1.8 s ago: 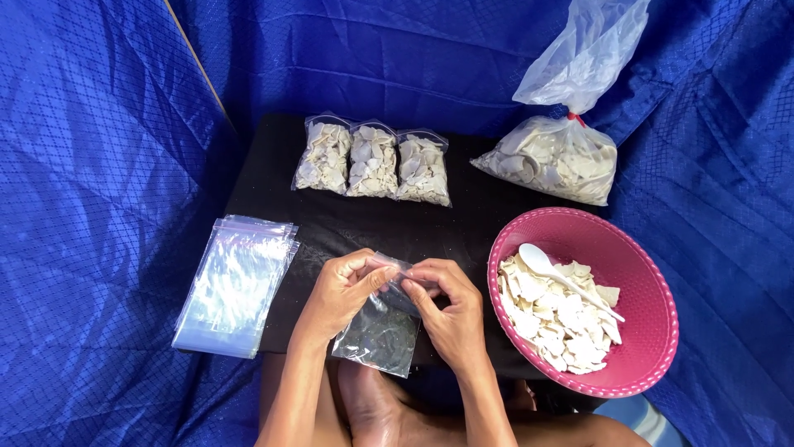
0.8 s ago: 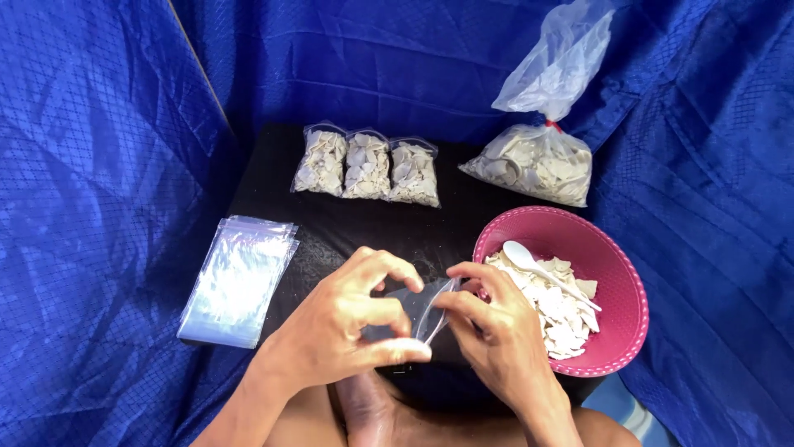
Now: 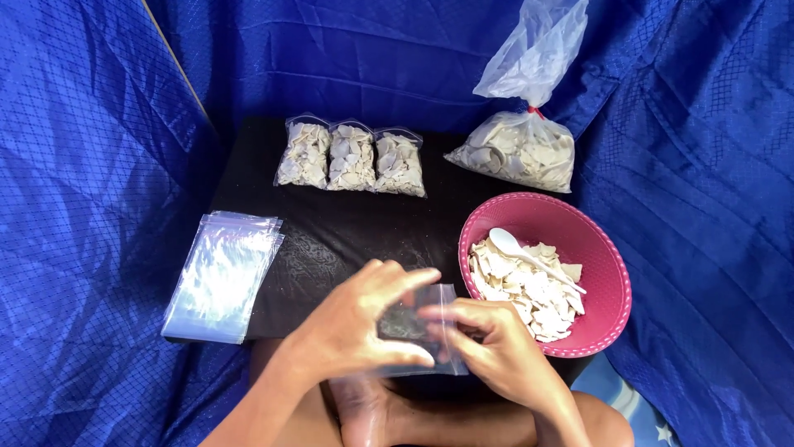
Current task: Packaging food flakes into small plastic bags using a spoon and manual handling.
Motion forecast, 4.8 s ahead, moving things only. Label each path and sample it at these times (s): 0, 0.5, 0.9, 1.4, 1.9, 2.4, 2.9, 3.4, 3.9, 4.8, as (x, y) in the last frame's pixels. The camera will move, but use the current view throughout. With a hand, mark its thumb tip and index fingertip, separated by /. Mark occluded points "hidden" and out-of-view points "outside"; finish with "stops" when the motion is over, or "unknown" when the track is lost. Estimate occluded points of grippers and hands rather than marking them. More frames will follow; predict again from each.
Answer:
small clear zip bag: (416, 329) (400, 309) (394, 313) (400, 341) (401, 326) (418, 312) (421, 320) (454, 307) (470, 307) (468, 306)
white plastic spoon: (531, 258) (531, 258) (531, 258) (531, 258) (531, 258) (531, 258) (531, 258) (528, 267) (580, 304) (536, 256)
left hand: (424, 362)/(435, 272) (363, 289)/(356, 242) (354, 286)/(347, 242) (423, 412)/(435, 294) (413, 364)/(424, 317) (417, 380)/(428, 276) (421, 349)/(436, 273) (465, 327)/(471, 260) stops
right hand: (438, 335)/(421, 323) (445, 342)/(417, 329) (413, 367)/(412, 284) (407, 380)/(423, 350) (429, 343)/(428, 355) (441, 331)/(430, 315) (437, 339)/(431, 315) (538, 279)/(542, 284) (611, 320)/(598, 314) (546, 267)/(534, 264)

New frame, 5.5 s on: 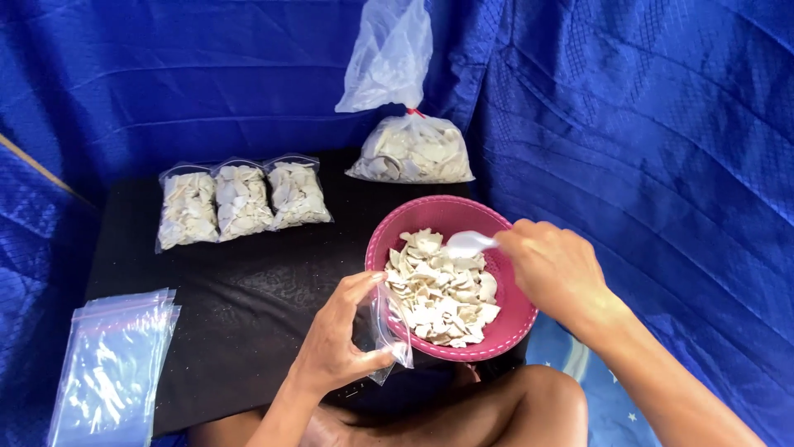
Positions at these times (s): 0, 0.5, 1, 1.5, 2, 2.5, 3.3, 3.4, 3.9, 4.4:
small clear zip bag: (388, 329) (386, 330) (386, 328) (381, 330) (348, 341) (306, 335) (252, 350) (251, 365) (257, 377) (243, 426)
white plastic spoon: (484, 243) (514, 276) (476, 222) (490, 264) (469, 273) (482, 286) stops
left hand: (399, 351)/(381, 278) (391, 356)/(379, 278) (393, 359)/(380, 279) (396, 353)/(377, 278) (350, 370)/(350, 283) (255, 358)/(227, 269) (196, 361)/(155, 322) (244, 382)/(194, 317) (282, 397)/(270, 323) (275, 443)/(272, 356)
right hand: (518, 257)/(507, 250) (542, 273)/(546, 280) (508, 232)/(504, 229) (529, 274)/(523, 271) (470, 276)/(465, 264) (349, 331)/(321, 298) (284, 385)/(270, 326) (279, 391)/(262, 342) (285, 368)/(269, 368) (269, 415)/(271, 426)

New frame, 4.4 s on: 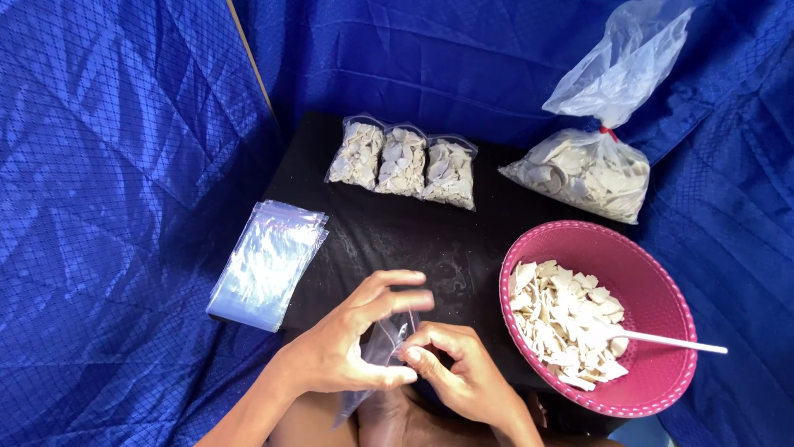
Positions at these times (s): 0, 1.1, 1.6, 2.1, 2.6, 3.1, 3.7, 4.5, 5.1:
small clear zip bag: (385, 351) (407, 379) (411, 368) (435, 371) (426, 351) (438, 343) (409, 302) (418, 284) (418, 289)
left hand: (404, 379)/(428, 306) (410, 376)/(412, 368) (411, 378)/(408, 373) (434, 409)/(426, 403) (425, 336)/(432, 304) (442, 413)/(444, 290) (379, 272)/(370, 224) (377, 247)/(371, 216) (368, 253)/(361, 225)
right hand: (407, 353)/(402, 363) (443, 373)/(441, 378) (446, 376)/(437, 374) (451, 349)/(444, 335) (439, 329)/(438, 308) (467, 332)/(478, 323) (445, 320)/(427, 298) (417, 333)/(443, 273) (420, 335)/(441, 277)

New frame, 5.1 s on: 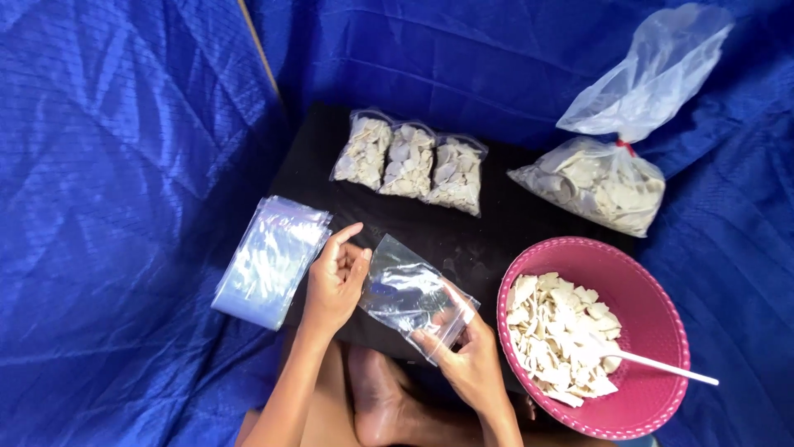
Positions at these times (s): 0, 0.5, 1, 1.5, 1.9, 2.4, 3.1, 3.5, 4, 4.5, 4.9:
small clear zip bag: (417, 296) (420, 297) (447, 348) (492, 335) (513, 337) (508, 340) (502, 334) (498, 333) (497, 334) (498, 332) (491, 319)
white plastic spoon: (651, 363) (651, 363) (651, 363) (662, 350) (663, 344) (647, 345) (656, 313) (626, 307) (608, 307) (586, 303) (586, 311)
left hand: (369, 258)/(362, 229) (399, 326)/(414, 273) (463, 403)/(484, 301) (518, 376)/(518, 306) (549, 380)/(541, 305) (545, 383)/(534, 306) (539, 377)/(526, 302) (536, 377)/(521, 302) (535, 379)/(519, 301) (538, 377)/(523, 300) (532, 369)/(513, 281)
right hand: (416, 341)/(441, 284) (414, 336)/(433, 284) (458, 365)/(465, 378) (671, 354)/(675, 346) (696, 354)/(695, 360) (684, 364)/(664, 348) (686, 338)/(672, 326) (658, 320)/(644, 318) (634, 316)/(632, 322) (616, 317)/(600, 312) (624, 326)/(603, 319)

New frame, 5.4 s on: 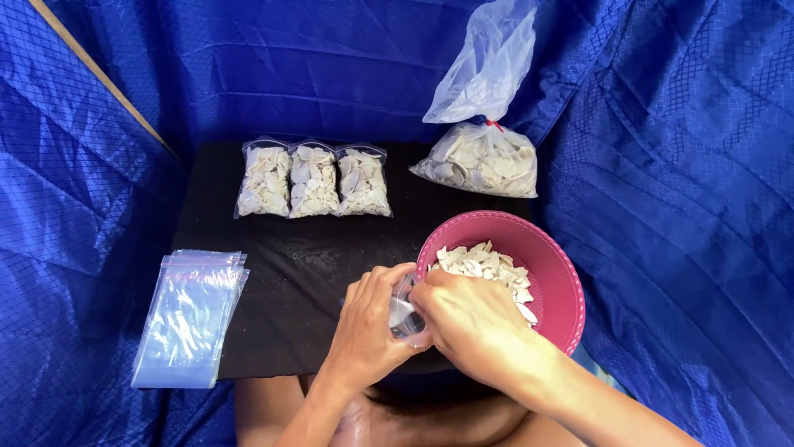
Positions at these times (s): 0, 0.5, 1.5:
small clear zip bag: (403, 312) (414, 300) (425, 305)
white plastic spoon: (408, 307) (515, 272) (508, 277)
left hand: (434, 336)/(416, 267) (453, 329)/(422, 258) (467, 333)/(432, 259)
right hand: (426, 319)/(428, 311) (541, 276)/(539, 281) (533, 278)/(527, 282)

